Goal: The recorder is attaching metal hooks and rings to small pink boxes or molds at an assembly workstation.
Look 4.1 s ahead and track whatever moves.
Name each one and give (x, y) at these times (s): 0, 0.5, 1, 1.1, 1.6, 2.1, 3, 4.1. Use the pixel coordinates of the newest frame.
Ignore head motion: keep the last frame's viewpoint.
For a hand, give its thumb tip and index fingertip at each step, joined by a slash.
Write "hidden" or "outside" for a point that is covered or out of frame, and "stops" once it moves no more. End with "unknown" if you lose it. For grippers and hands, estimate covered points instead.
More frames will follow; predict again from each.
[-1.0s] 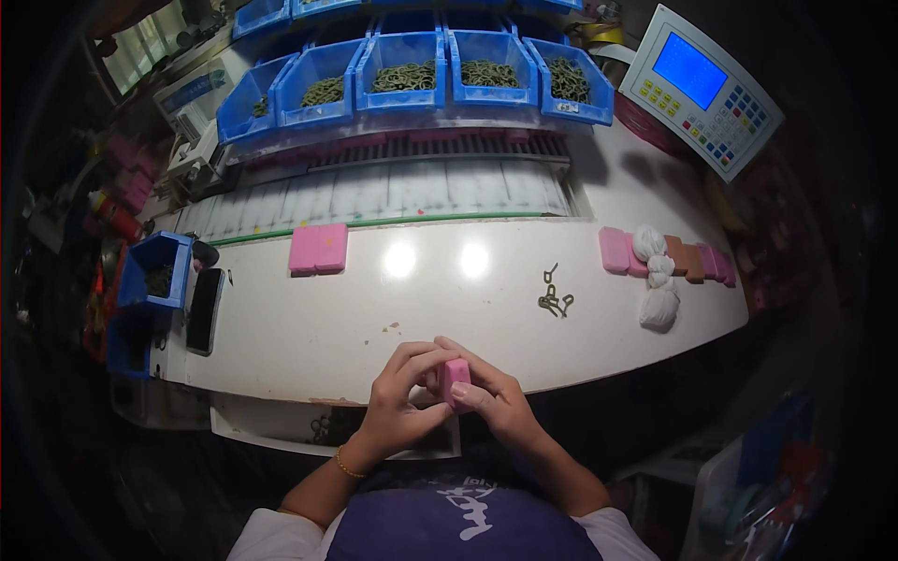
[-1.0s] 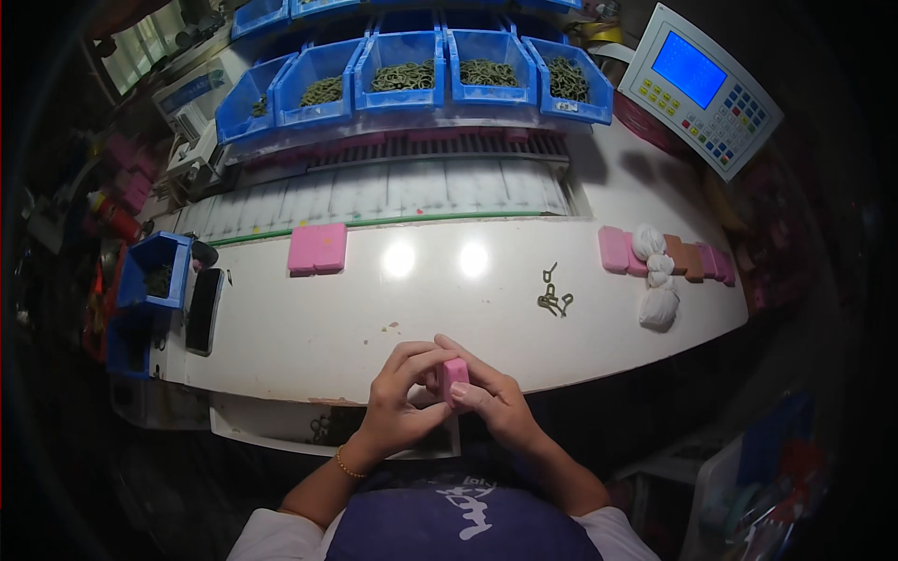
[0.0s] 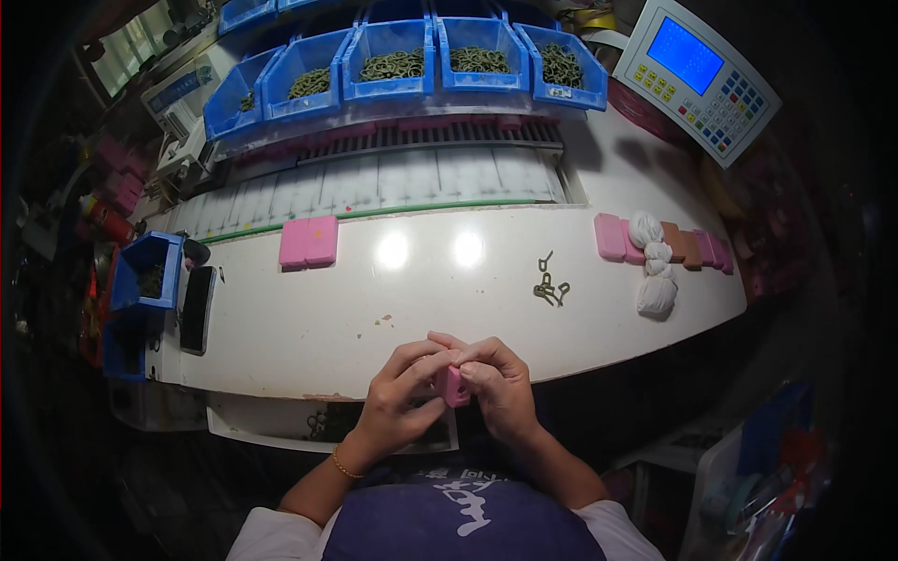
pink rubber mold: (453, 384) (447, 371) (449, 377) (449, 375) (445, 368) (444, 370) (444, 367) (411, 353)
left hand: (442, 394)/(455, 353) (439, 395)/(447, 341) (437, 394)/(456, 345) (439, 393)/(457, 346) (433, 392)/(450, 340) (431, 391)/(446, 341) (433, 388)/(445, 337) (371, 343)/(399, 308)
right hand: (465, 367)/(453, 355) (464, 381)/(452, 345) (458, 387)/(457, 351) (457, 388)/(458, 352) (498, 345)/(482, 336) (461, 369)/(450, 343) (461, 368)/(451, 336) (454, 380)/(460, 336)

